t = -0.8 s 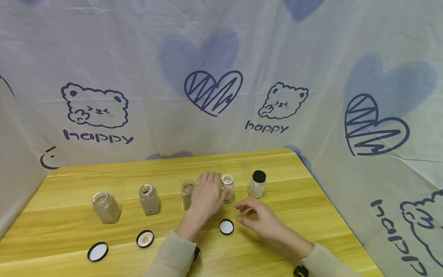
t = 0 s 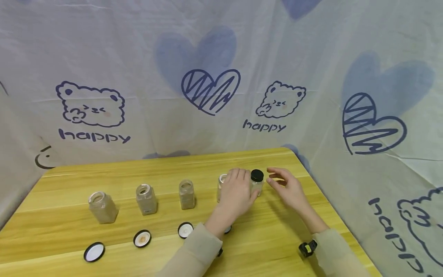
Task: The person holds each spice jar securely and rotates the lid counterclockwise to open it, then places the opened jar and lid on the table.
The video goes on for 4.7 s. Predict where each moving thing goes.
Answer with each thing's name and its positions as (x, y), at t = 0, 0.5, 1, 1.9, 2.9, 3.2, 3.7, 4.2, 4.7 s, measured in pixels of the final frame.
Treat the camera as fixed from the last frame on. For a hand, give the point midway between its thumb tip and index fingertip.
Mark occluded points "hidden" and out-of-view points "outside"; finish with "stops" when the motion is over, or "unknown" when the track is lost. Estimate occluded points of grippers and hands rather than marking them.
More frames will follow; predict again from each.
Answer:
glass spice jar with white contents: (256, 187) (257, 186) (266, 187) stops
black screw lid: (257, 175) (257, 175) (267, 176) stops
left hand: (251, 179) (252, 179) (260, 181) (258, 180) stops

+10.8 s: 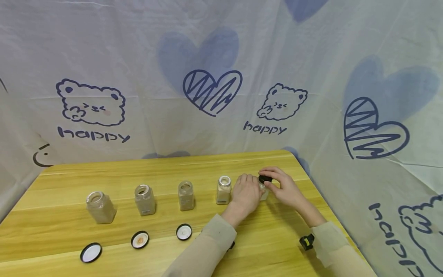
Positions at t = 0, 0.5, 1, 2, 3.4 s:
black screw lid: (265, 179) (265, 178) (265, 178) (265, 178) (279, 186)
right hand: (258, 176) (258, 175) (258, 176) (258, 175) (269, 184)

